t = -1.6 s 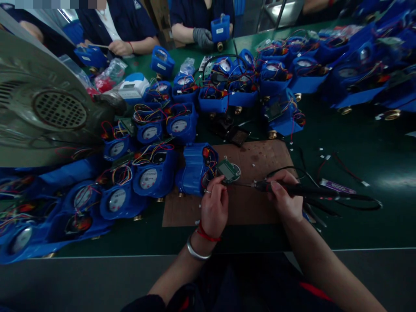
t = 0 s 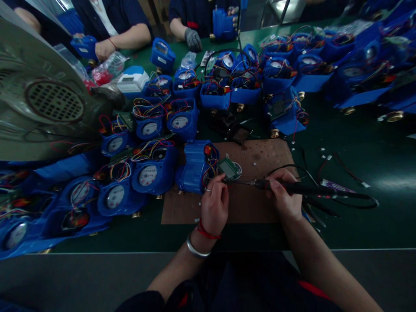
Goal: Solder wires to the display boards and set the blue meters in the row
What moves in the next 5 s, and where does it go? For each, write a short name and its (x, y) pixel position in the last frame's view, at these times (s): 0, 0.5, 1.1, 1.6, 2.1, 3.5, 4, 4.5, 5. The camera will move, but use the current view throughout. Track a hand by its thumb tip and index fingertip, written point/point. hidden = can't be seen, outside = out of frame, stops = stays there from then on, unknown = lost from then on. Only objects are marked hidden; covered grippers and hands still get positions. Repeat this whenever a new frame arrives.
black soldering iron: (278, 185) (285, 182) (288, 183) (292, 186) (293, 188) (291, 189) (291, 190) (291, 185) (292, 184)
right hand: (270, 180)/(268, 182) (281, 175)/(278, 178) (279, 176)/(276, 181) (284, 179)/(277, 185) (288, 183)/(279, 188) (285, 179)/(277, 184) (284, 179)/(278, 188) (287, 178)/(282, 183) (290, 176)/(284, 181)

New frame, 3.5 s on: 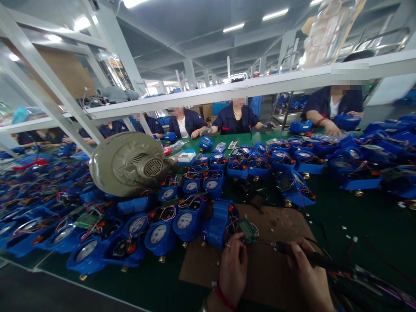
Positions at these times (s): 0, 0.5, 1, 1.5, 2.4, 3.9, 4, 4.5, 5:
black soldering iron: (302, 255) (302, 255) (302, 251) (302, 249) (306, 252) (300, 265) (300, 265) (293, 257) (268, 245)
left hand: (239, 250)/(247, 250) (240, 250)/(247, 250) (243, 250)/(248, 251) (247, 250)/(247, 247) (244, 244)/(245, 236) (241, 245)/(249, 245) (241, 245)/(249, 245) (243, 242)/(250, 242) (241, 239)/(251, 233)
right hand: (293, 242)/(291, 250) (292, 242)/(292, 253) (295, 242)/(295, 249) (298, 241)/(296, 246) (302, 243)/(299, 247) (284, 255)/(285, 255) (284, 255)/(285, 255) (280, 251)/(278, 242) (264, 251)/(261, 227)

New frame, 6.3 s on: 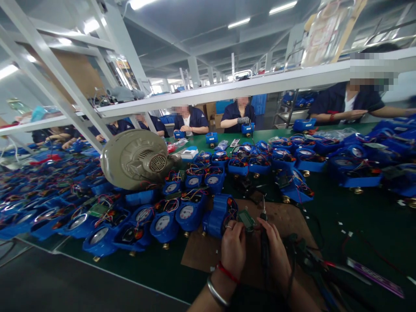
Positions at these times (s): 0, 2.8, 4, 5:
black soldering iron: (265, 236) (288, 245) stops
right hand: (260, 238)/(258, 221) (277, 237)/(280, 240) (281, 235)/(282, 239) unknown

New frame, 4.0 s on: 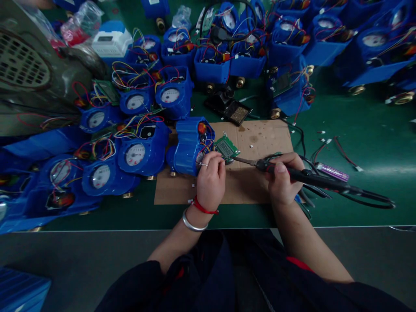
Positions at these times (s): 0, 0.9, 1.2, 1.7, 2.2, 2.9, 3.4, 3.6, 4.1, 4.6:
black soldering iron: (284, 171) (284, 171) (284, 171) (281, 169) (281, 167) (280, 167) (298, 151) (292, 129) (294, 124) (264, 129)

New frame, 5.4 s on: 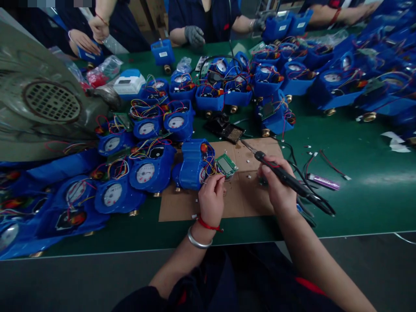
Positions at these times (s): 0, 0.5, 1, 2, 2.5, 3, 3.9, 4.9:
black soldering iron: (277, 171) (278, 175) (279, 179) (274, 184) (275, 183) (277, 181) stops

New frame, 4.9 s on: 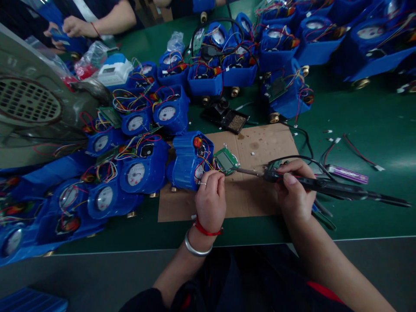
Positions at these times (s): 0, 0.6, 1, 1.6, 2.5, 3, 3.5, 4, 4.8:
right hand: (284, 175)/(281, 175) (274, 177)/(274, 178) (272, 177)/(272, 179) (271, 177)/(271, 179) (276, 176)/(274, 178) (276, 175)/(274, 177) (274, 177)/(272, 179) (272, 178)/(271, 178) (281, 176)/(276, 177)

